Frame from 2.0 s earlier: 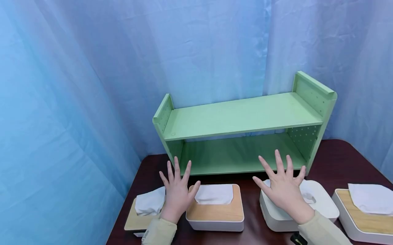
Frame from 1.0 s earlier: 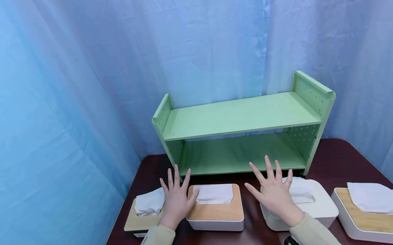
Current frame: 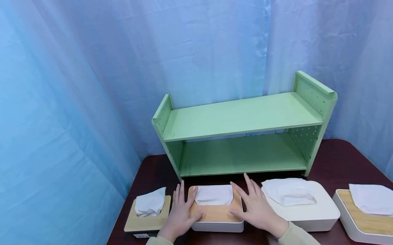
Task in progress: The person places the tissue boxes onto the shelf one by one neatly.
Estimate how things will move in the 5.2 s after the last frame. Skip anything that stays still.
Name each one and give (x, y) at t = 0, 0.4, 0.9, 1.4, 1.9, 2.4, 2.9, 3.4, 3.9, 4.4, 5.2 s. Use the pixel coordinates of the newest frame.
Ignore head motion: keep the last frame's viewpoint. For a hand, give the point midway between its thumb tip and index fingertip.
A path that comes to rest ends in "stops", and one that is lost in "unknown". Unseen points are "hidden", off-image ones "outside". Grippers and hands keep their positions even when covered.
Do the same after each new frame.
white tissue box with orange wooden lid: (216, 208) (215, 207) (215, 207) (214, 208) (215, 197) (215, 177) (214, 175) (213, 167) (212, 163) stops
left hand: (204, 197) (206, 202) (207, 202) (207, 203) (208, 196) (208, 177) (208, 174) (204, 165) (204, 162) (203, 160) (208, 179)
right hand: (233, 194) (230, 208) (229, 207) (229, 208) (231, 200) (231, 180) (230, 176) (228, 165) (228, 161) (233, 161) (233, 182)

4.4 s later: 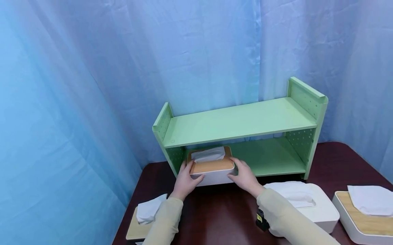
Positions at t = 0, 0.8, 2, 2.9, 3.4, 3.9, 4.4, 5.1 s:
white tissue box with orange wooden lid: (211, 165) (211, 164) (209, 158) (207, 154) stops
left hand: (203, 165) (208, 184) (204, 176) (203, 170) (204, 170) (210, 175) (222, 184) (250, 198)
right hand: (232, 165) (233, 186) (226, 179) (222, 171) (225, 172) (234, 174) (250, 185) (297, 194)

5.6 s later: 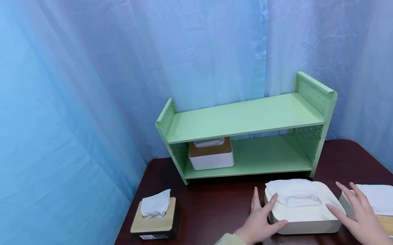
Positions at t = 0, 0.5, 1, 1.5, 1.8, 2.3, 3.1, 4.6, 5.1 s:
all-white tissue box: (305, 206) (303, 205) (302, 206) (293, 205) (289, 202) (276, 178) (270, 169) (267, 158) (267, 158)
left hand: (283, 205) (286, 207) (285, 207) (276, 207) (272, 204) (260, 186) (256, 175) (250, 163) (261, 181)
right hand: (332, 190) (320, 203) (316, 205) (308, 205) (304, 202) (293, 182) (287, 173) (290, 164) (283, 180)

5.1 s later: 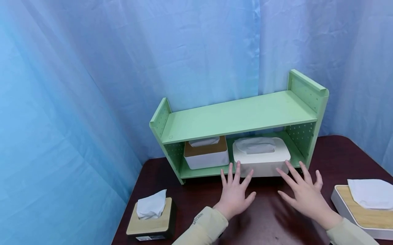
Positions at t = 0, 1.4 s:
all-white tissue box: (262, 157) (259, 146)
left hand: (256, 179) (257, 163)
right hand: (278, 178) (275, 160)

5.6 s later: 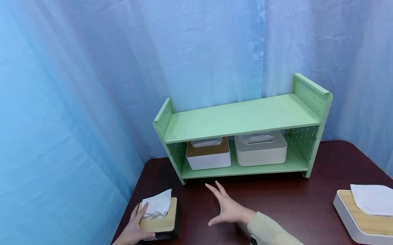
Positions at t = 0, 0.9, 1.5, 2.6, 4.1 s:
black tissue box with bamboo lid: (158, 217) (181, 214) (199, 209) (220, 207) (219, 194)
left hand: (156, 215) (180, 213) (197, 208) (217, 208) (216, 199)
right hand: (210, 201) (209, 208) (211, 208) (231, 210) (233, 200)

